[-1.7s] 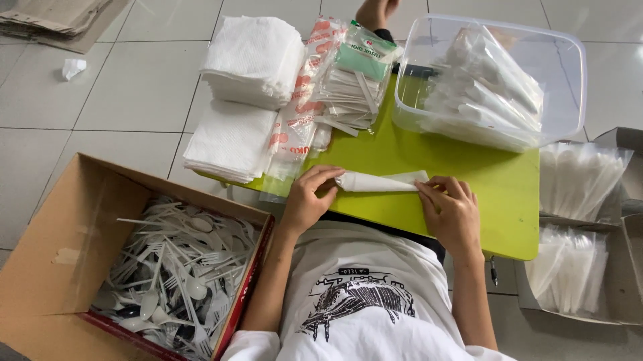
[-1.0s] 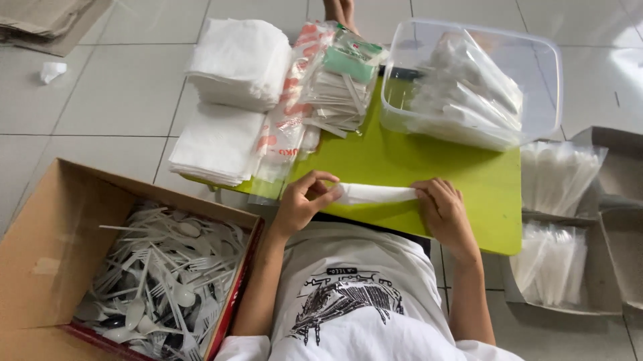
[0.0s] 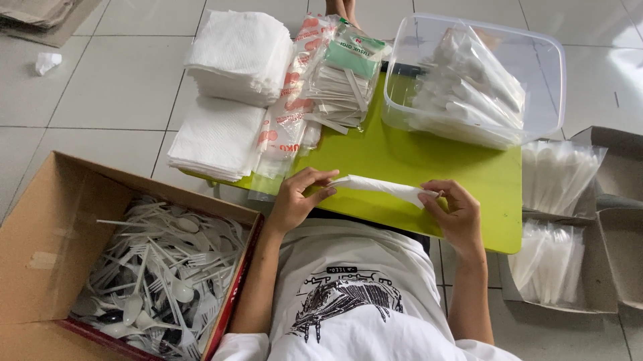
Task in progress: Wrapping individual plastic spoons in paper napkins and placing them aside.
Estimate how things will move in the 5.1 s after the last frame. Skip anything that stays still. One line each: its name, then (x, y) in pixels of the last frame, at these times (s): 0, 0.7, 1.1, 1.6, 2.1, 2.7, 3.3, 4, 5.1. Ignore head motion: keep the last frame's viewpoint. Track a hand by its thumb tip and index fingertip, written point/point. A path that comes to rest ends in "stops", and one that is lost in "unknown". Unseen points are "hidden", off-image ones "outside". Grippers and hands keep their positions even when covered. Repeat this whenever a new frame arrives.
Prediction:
napkin-wrapped cutlery roll: (382, 188) (393, 190) (397, 192) (398, 193) (395, 197) (394, 199) (397, 193) (405, 201) (421, 209)
left hand: (336, 190)/(338, 171) (345, 207)/(351, 185) (346, 198)/(352, 184) (346, 197)/(347, 193) (344, 204)/(344, 187) (344, 214)/(344, 197) (347, 215)/(346, 199) (328, 185)/(332, 180) (316, 161)/(282, 144)
right hand: (422, 197)/(422, 186) (434, 198)/(441, 187) (435, 194)/(441, 182) (438, 192)/(442, 180) (439, 196)/(446, 184) (438, 195)/(444, 186) (444, 191)/(450, 183) (449, 185)/(452, 185) (458, 186)/(455, 181)

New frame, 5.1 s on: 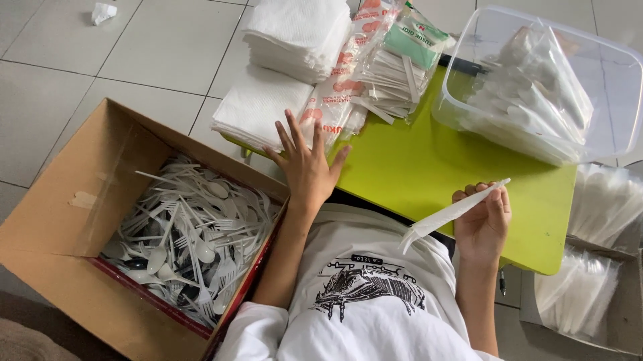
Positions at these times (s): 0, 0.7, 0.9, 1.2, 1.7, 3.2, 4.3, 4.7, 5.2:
napkin-wrapped cutlery roll: (452, 211) (452, 210) (457, 210) (457, 212) (473, 212) (474, 117) (426, 96) (424, 87) (425, 96)
clear plastic sleeve: (320, 140) (308, 157) (306, 163) (305, 211) (387, 172) (389, 179) (369, 170) (368, 170) (376, 176)
left hand: (353, 146)/(320, 124) (305, 178)/(304, 175) (301, 174)/(300, 170) (293, 216)/(297, 208) (404, 153)/(395, 115) (396, 159)/(388, 148) (373, 139)/(375, 133) (373, 141)/(375, 133) (384, 154)/(386, 147)
right hand: (497, 192)/(494, 187) (501, 194)/(499, 190) (503, 194)/(501, 192) (501, 199)/(503, 193) (483, 188)/(495, 181) (413, 151)/(400, 146) (458, 78)/(466, 62) (460, 61)/(467, 41) (457, 64)/(461, 46)

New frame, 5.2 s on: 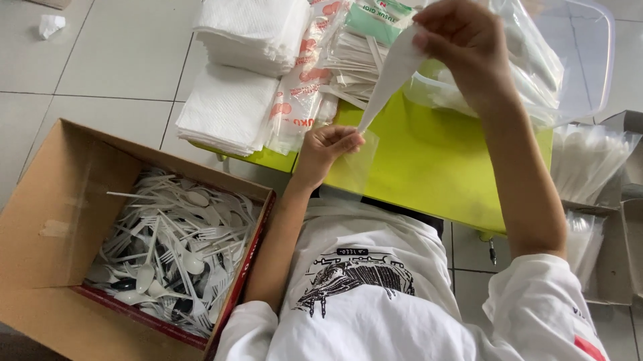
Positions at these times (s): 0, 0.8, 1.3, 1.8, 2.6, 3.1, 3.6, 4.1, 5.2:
napkin-wrapped cutlery roll: (390, 78) (339, 162) (417, 111) outside (531, 3) hidden hidden hidden hidden
clear plastic sleeve: (352, 165) (343, 164) (417, 111) outside (531, 3) hidden hidden hidden hidden
left hand: (356, 142)/(359, 134) (336, 111)/(337, 107) (408, 54)/(390, 26) outside outside (297, 92)/(305, 72) (142, 252)/(138, 242) (127, 250)/(111, 250) (150, 213)/(146, 182)
right hand: (417, 41)/(420, 21) (341, 114)/(337, 124) (439, 126)/(437, 119) (593, 24)/(586, 8) (544, 46)/(546, 41) outside (159, 191)/(157, 189) (208, 183)/(198, 184) (162, 159)/(154, 149)

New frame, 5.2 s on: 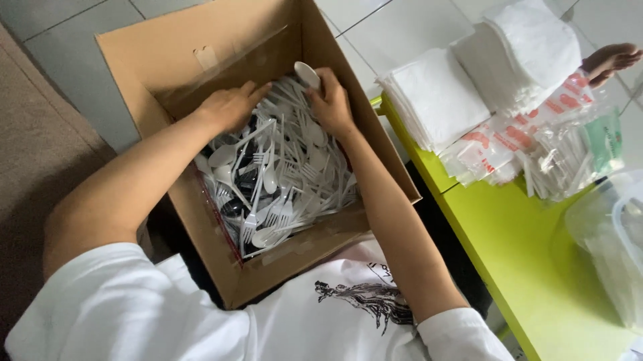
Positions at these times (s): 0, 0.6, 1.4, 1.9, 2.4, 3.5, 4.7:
white plastic spoon: (314, 85) (315, 82) (307, 80) (314, 65) (312, 65) (301, 71) (549, 201)
white plastic fork: hidden (279, 59) (317, 117) (324, 62) (315, 70) (301, 69) (548, 199)
white paper napkin: (438, 97) (438, 97) (438, 97) (438, 97) (438, 97) (438, 97) (423, 126)
left hand: (240, 114)/(263, 88) (258, 48)/(256, 54) (287, 130)/(283, 127) (302, 108)/(299, 107) (303, 118)/(288, 127) (291, 51)/(292, 52) (422, 122)/(425, 106)
right hand: (308, 92)/(310, 78) (316, 91)/(313, 76) (305, 92)/(304, 74) (317, 81)/(308, 67) (308, 83)/(309, 67) (302, 84)/(296, 87) (546, 225)/(551, 198)

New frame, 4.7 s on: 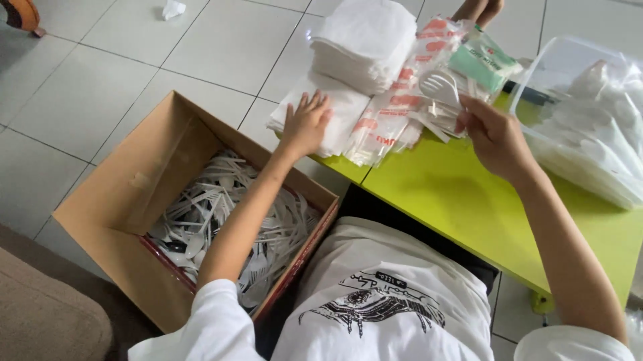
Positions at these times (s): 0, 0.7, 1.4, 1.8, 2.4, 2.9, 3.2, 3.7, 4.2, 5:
white plastic spoon: (457, 102) (602, 162) (546, 178) (541, 176) (558, 173) (587, 174) (549, 179) (523, 173) hidden hidden
white plastic fork: (455, 101) (581, 159) (510, 174) (510, 174) (523, 169) (536, 168) (513, 176) (502, 170) hidden hidden
white paper napkin: (323, 112) (493, 172) (479, 204) (479, 204) (479, 204) (470, 199) (464, 205) (469, 227) (487, 193) (475, 186)
white paper napkin: hidden (326, 118) (326, 118) (319, 119) (335, 73) (484, 215) (478, 219) (476, 239) (490, 198) (481, 191)
left hand: (329, 109)/(329, 95) (458, 202)/(475, 171) (441, 184)/(460, 161) (332, 124)/(328, 103) (315, 69)/(314, 85) (462, 272)/(500, 231) (439, 246)/(490, 231) (452, 245)/(475, 246) (452, 184)/(452, 149) (446, 169)/(447, 156)
right hand: (471, 122)/(457, 99) (578, 178)/(583, 177) (516, 184)/(511, 166) (515, 188)/(514, 169) (526, 183)/(528, 165) (536, 181)/(535, 175) (523, 188)/(517, 172) (514, 188)/(514, 170) (512, 201)/(518, 179) (517, 196)/(517, 188)

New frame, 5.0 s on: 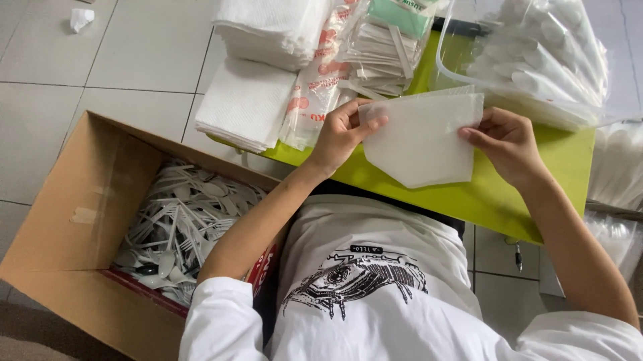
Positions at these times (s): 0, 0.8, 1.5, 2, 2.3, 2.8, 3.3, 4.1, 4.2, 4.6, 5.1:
white plastic spoon: hidden (448, 106) (448, 106) (448, 106) (448, 106) (448, 106) (448, 106) (450, 112) (451, 111) (456, 112) (451, 119)
white paper napkin: (422, 135) (420, 141) (417, 142) (423, 144) (422, 145) (424, 128) (372, 163) (388, 159) (389, 160) (410, 160) (413, 161)
white paper napkin: (419, 141) (422, 144) (420, 145) (428, 147) (427, 148) (428, 130) (371, 166) (390, 161) (391, 162) (411, 162) (414, 163)
left hand: (383, 126)/(383, 111) (377, 117)/(381, 108) (374, 115)/(379, 105) (375, 119)/(370, 95) (372, 116)/(369, 97) (368, 100)/(364, 83) (319, 156)/(327, 144) (365, 179)/(364, 163) (365, 179)/(365, 162) (384, 183)/(384, 162) (395, 183)/(388, 161)
right hand: (466, 136)/(466, 127) (472, 115)/(476, 116) (469, 119)/(468, 109) (480, 117)/(480, 109) (478, 121)/(483, 115) (485, 135)/(490, 130) (393, 212)/(383, 210) (459, 132)/(462, 114) (467, 128)/(463, 110) (469, 125)/(471, 111) (464, 132)/(459, 122)

